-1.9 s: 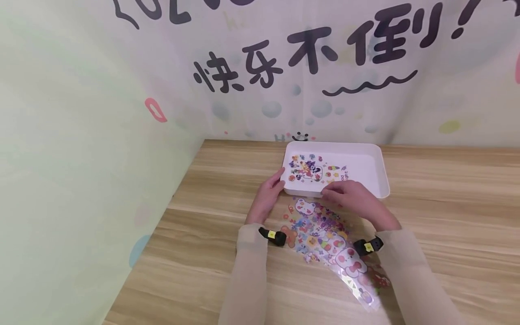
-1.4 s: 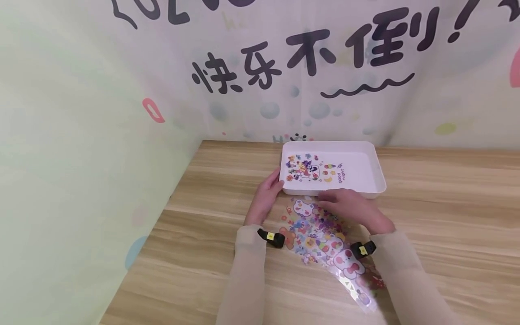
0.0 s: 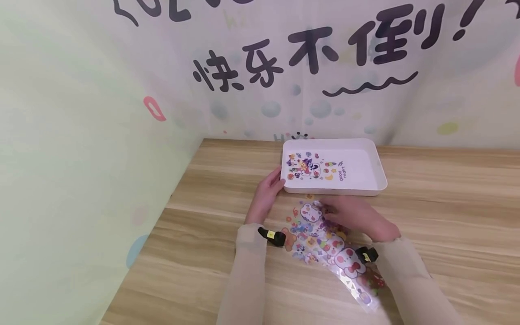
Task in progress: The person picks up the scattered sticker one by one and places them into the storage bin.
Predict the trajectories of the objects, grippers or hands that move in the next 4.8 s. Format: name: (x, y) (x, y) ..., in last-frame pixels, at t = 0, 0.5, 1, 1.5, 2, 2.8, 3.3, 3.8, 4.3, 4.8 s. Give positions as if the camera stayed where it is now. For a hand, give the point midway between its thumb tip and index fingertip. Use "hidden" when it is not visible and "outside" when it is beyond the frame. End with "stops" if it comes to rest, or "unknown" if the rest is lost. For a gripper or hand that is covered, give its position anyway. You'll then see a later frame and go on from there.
right hand: (319, 210) (327, 219) (319, 212) (316, 214) (320, 207) (323, 212) (325, 212) stops

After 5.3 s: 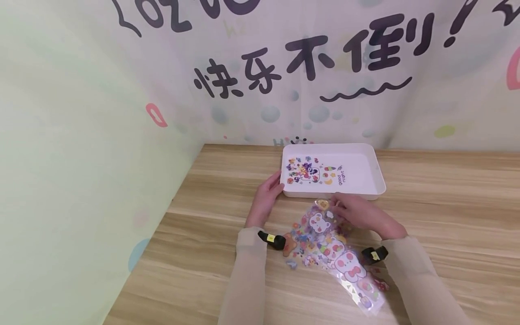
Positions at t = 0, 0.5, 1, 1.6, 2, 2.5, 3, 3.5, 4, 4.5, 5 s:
clear sticker sheet with brown bear and white bunny: (308, 230) (312, 226) (320, 221) (322, 215) (323, 203) (322, 193) (322, 186) (320, 180) (318, 174) (318, 169) (319, 164)
right hand: (330, 209) (335, 203) (344, 200) (348, 193) (352, 185) (354, 179) (355, 176) (353, 171) (352, 166) (351, 160) (354, 158)

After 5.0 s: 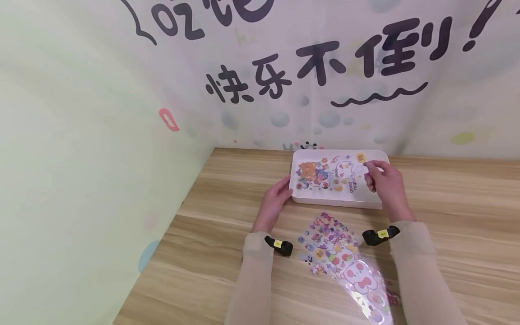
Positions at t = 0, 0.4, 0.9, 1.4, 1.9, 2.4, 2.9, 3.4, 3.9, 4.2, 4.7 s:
clear sticker sheet with brown bear and white bunny: (329, 170) (328, 170) (328, 169) (327, 172) (327, 175) (326, 175) (325, 176) (324, 176) stops
right hand: (366, 164) (364, 165) (363, 166) (360, 167) (357, 169) (354, 172) (355, 174) stops

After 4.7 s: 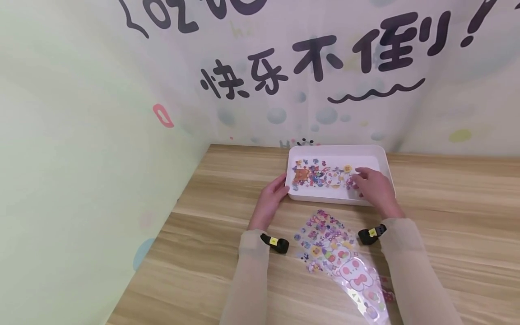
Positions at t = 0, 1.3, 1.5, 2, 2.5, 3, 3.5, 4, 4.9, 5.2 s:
right hand: (354, 173) (354, 173) (354, 173) (351, 172) (350, 169) (356, 182) (347, 197) (331, 216) (316, 222) (318, 220)

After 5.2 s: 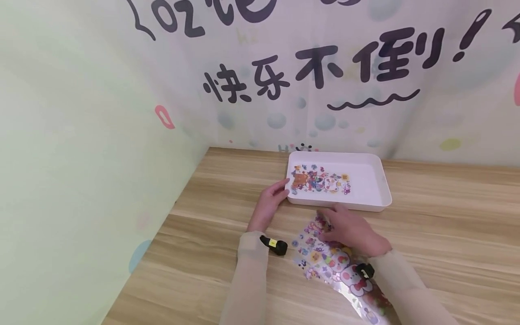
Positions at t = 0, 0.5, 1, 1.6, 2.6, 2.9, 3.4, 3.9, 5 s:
clear sticker sheet with red-bow white bunny: (353, 276) (356, 276) (350, 274) (352, 272) (350, 266) (343, 266) (341, 258) (332, 251) (326, 233)
right hand: (317, 223) (321, 225) (320, 220) (323, 225) (331, 228) (335, 229) (338, 224) (336, 216) (338, 204)

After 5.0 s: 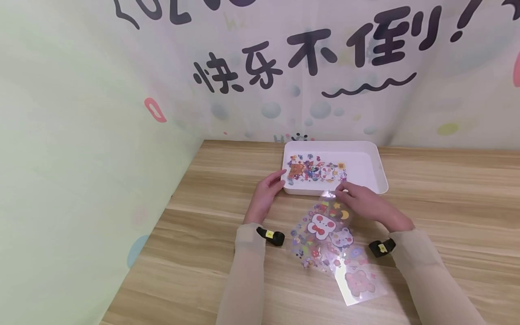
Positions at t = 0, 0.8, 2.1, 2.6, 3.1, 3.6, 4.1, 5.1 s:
clear sticker sheet with red-bow white bunny: (323, 224) (322, 206) (317, 186) (318, 179) (320, 174) (318, 167) (317, 164) (318, 162)
right hand: (334, 195) (342, 184) (348, 173) (351, 167) (353, 163) (351, 159) stops

